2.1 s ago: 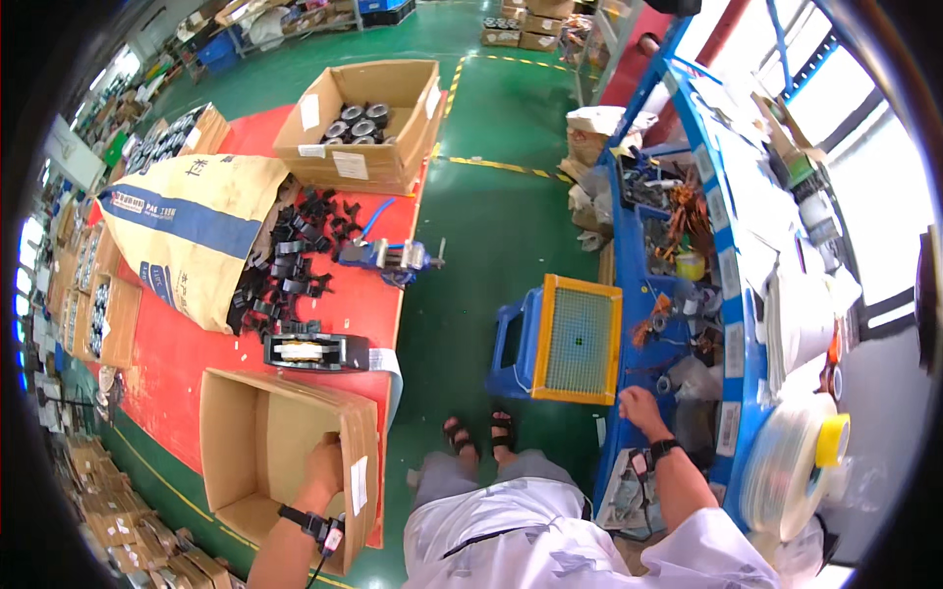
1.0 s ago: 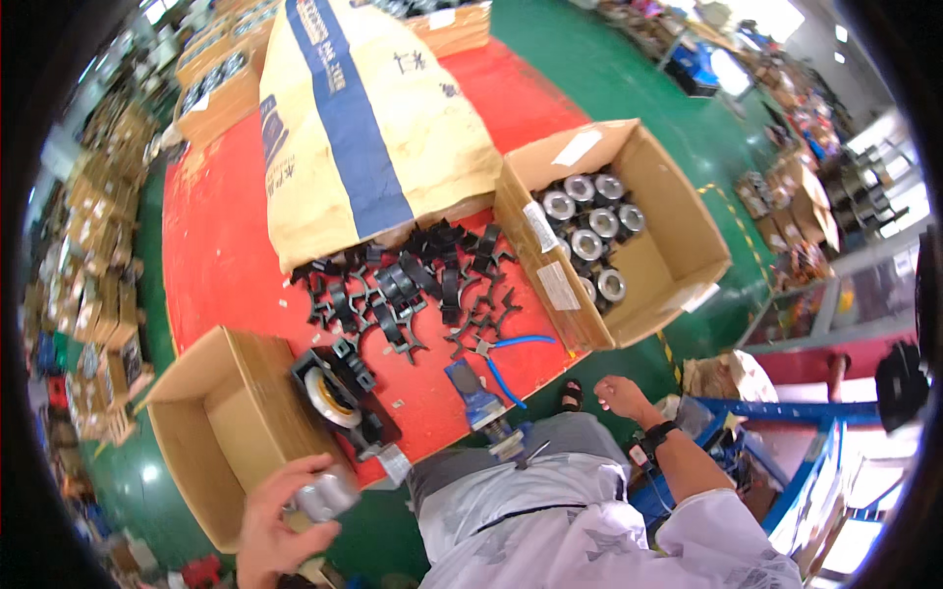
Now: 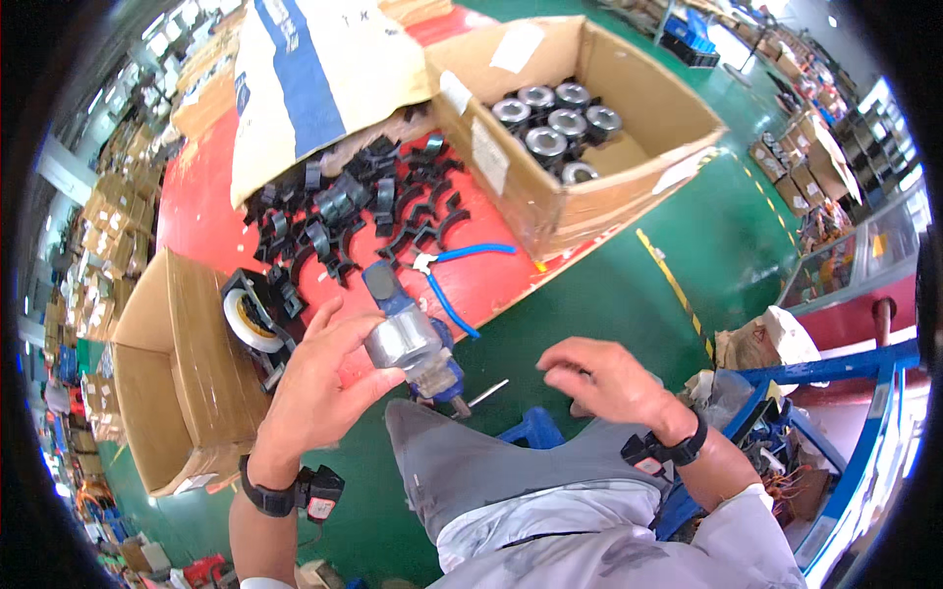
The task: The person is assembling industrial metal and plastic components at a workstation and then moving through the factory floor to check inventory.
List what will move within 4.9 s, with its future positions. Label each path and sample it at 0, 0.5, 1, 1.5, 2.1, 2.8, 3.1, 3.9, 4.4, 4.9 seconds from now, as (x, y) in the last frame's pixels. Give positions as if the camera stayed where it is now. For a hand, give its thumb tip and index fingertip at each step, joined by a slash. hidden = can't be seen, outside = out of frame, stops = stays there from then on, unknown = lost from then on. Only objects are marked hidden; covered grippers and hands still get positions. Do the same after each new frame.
strip of white labels: (324, 416) (324, 416) (324, 416) (324, 416) (324, 416) (324, 416) (348, 425) (345, 423) (330, 420) (328, 415)
left hand: (397, 378)/(384, 323) (403, 367)/(395, 323) (379, 510)/(381, 510) (458, 549)/(468, 560) (473, 536)/(488, 545) (348, 460)/(318, 445) (375, 453)/(363, 436) (384, 473)/(369, 454) (349, 485)/(325, 462) (347, 248)/(333, 257)
right hand: (555, 376)/(551, 364) (493, 430)/(491, 392) (489, 436)/(477, 398) (556, 384)/(546, 370) (592, 349)/(589, 341) (532, 414)/(545, 414) (465, 478)/(474, 471) (368, 455)/(365, 443) (405, 470)/(404, 461) (559, 456)/(560, 451)

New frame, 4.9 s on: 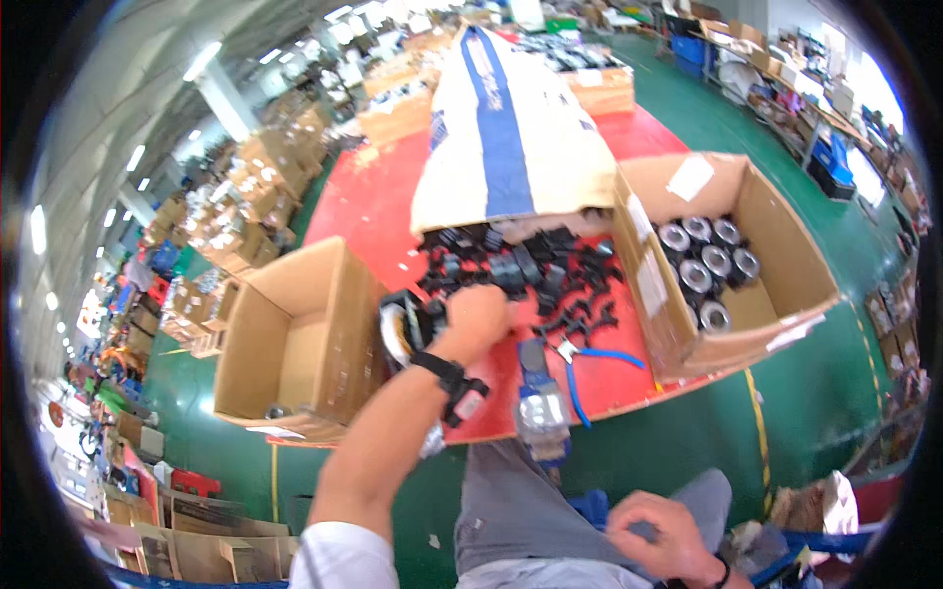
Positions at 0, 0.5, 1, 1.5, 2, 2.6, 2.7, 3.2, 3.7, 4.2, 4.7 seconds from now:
black plastic clamp bracket: hidden hidden (524, 447) (565, 523) (549, 502) (540, 512) (536, 512) (529, 513) (526, 501) (514, 462) (535, 479)
left hand: (516, 309)/(499, 312) (503, 332)/(500, 329) (505, 446)/(537, 452) (569, 537)/(586, 530) (555, 526)/(551, 497) (555, 535)/(549, 505) (554, 534)/(546, 505) (545, 529)/(540, 503) (538, 526)/(535, 500) (509, 472)/(526, 459) (529, 492)/(552, 474)
right hand: (616, 537)/(620, 534) (653, 516)/(654, 517) (649, 513)/(653, 512) (603, 546)/(607, 540) (570, 548)/(569, 532) (570, 505)/(575, 496) (562, 502)/(565, 495) (555, 510)/(554, 502) (544, 528)/(545, 507) (568, 547)/(573, 512) (592, 394)/(611, 355)

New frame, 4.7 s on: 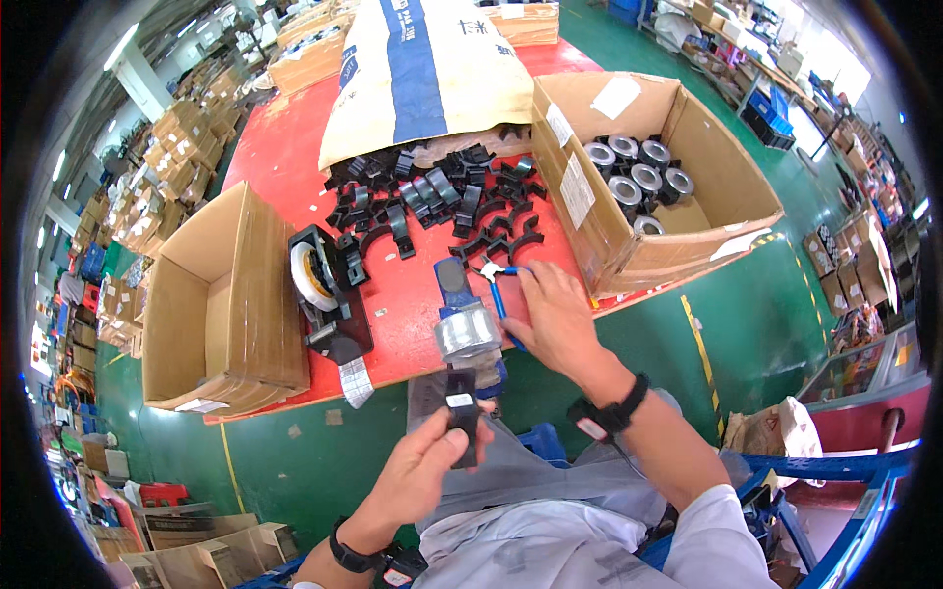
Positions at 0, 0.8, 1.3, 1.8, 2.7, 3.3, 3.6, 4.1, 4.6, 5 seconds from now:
black plastic clamp bracket: (463, 417) (517, 462) (507, 468) (510, 464) (445, 316) (484, 319) (480, 322) (483, 320) (480, 321) (460, 327)
blue-handled cutting pliers: (505, 286) (583, 428) (565, 443) (570, 443) (522, 287) stops
left hand: (458, 432)/(481, 409) (509, 477)/(505, 469) (517, 481)/(501, 474) (520, 474)/(507, 467) (431, 355)/(429, 327) (464, 363)/(468, 324) (461, 363)/(462, 324) (443, 357)/(455, 325) (447, 364)/(463, 318) (308, 408)/(295, 379)
right hand: (511, 317)/(526, 273) (592, 438)/(582, 403) (584, 457)/(564, 436) (585, 454)/(574, 434) (508, 308)/(514, 280) (497, 426)/(497, 400) (503, 399)/(498, 372) (488, 420)/(493, 389) (521, 466)/(515, 437) (393, 456)/(385, 422)

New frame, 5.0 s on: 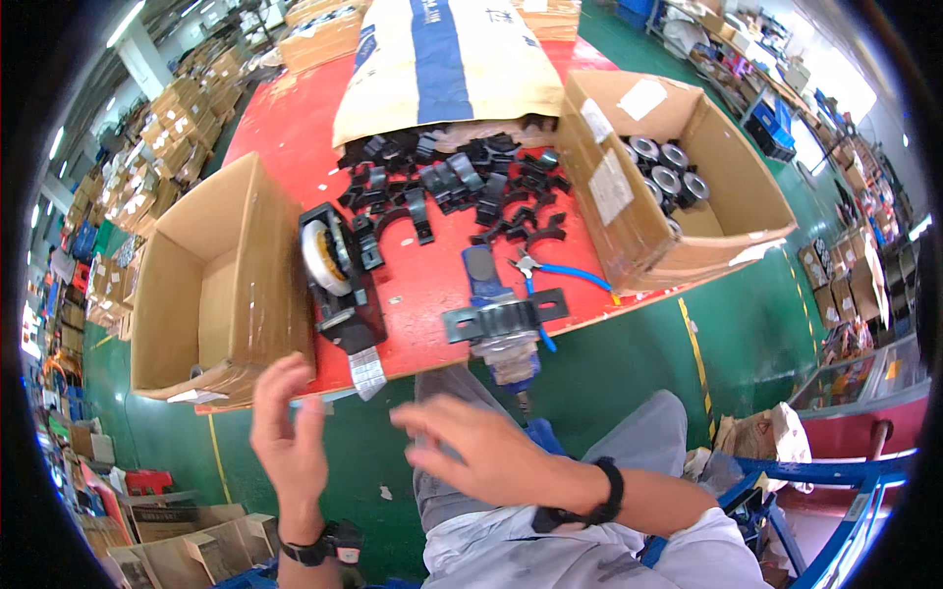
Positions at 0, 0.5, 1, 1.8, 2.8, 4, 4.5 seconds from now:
piece of clear tape: hidden (362, 316) (387, 404) (404, 416) (511, 371) hidden hidden
left hand: (322, 403)/(309, 372) (371, 374)/(357, 350) (356, 359)/(360, 349) (355, 343)/(351, 337) (498, 303)/(485, 317) (505, 314)/(510, 301) (494, 306)/(487, 276)
right hand: (418, 456)/(408, 419) (363, 302)/(375, 311) (409, 459)/(412, 453) (453, 468)/(458, 467) (520, 429)/(521, 433) (557, 398)/(551, 400) (564, 427)/(557, 425)

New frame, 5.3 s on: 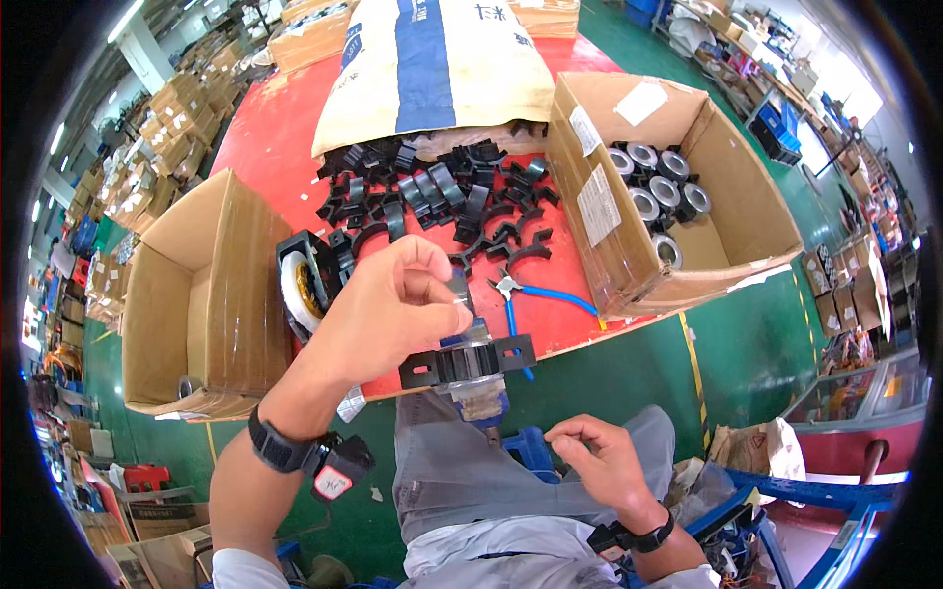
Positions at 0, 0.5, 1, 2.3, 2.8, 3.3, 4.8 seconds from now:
silver metal bearing ring: (471, 381) (471, 381) (471, 381) (780, 319) (734, 218) (709, 243) hidden
black plastic clamp bracket: (467, 361) (467, 361) (467, 361) (795, 287) (710, 219) (701, 255) hidden
left hand: (460, 318)/(444, 284) (448, 405)/(472, 399) (467, 369)/(468, 313) (560, 415)/(569, 332) (531, 395)/(535, 364) (537, 390)/(534, 366) (151, 368)/(151, 356)
right hand: (556, 443)/(549, 438) (569, 443)/(563, 439) (549, 442)/(546, 426) (754, 381)/(757, 319) (747, 241)/(742, 218) (722, 248)/(714, 236) (726, 229)/(723, 241)

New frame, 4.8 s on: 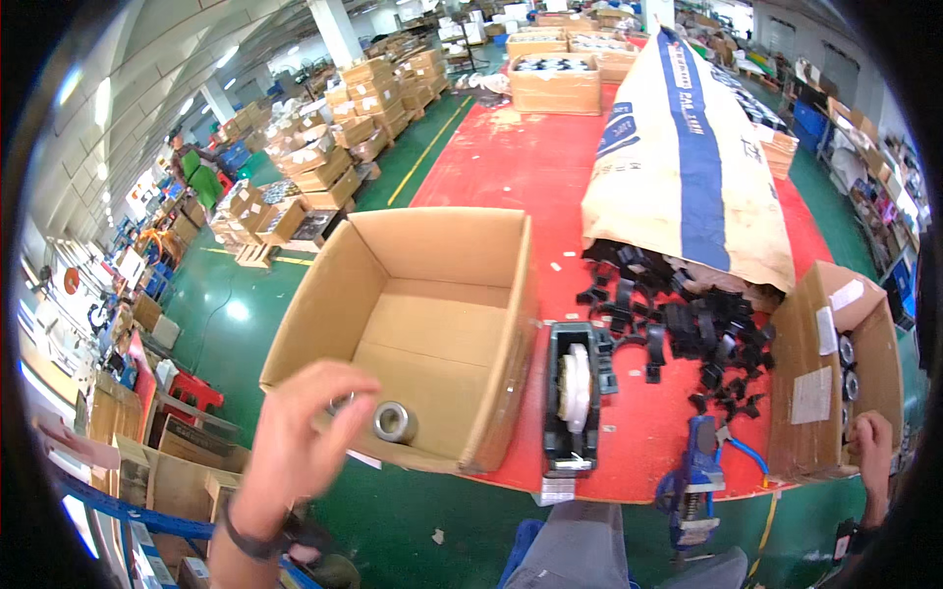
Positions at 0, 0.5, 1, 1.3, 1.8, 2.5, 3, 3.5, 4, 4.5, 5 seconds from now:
strip of white labels: (557, 490) (557, 490) (557, 490) (557, 490) (557, 490) (557, 490) (557, 490) (543, 500) (546, 511) (543, 504) (573, 495)
silver metal bearing ring: (392, 423) (393, 427) (421, 357) (418, 309) (671, 487) (706, 498) stops
metal vise handle: hidden hidden hidden (698, 555) (698, 555) (666, 546) (665, 558) hidden hidden hidden hidden
left hand: (366, 403)/(369, 388) (372, 439)/(385, 425) (399, 380)/(410, 363) (410, 331)/(411, 325) (639, 507)/(659, 459) (678, 515)/(689, 475) (490, 516)/(492, 491) (537, 539)/(539, 514) (541, 565)/(548, 541) (534, 560)/(536, 530) (652, 387)/(635, 369)

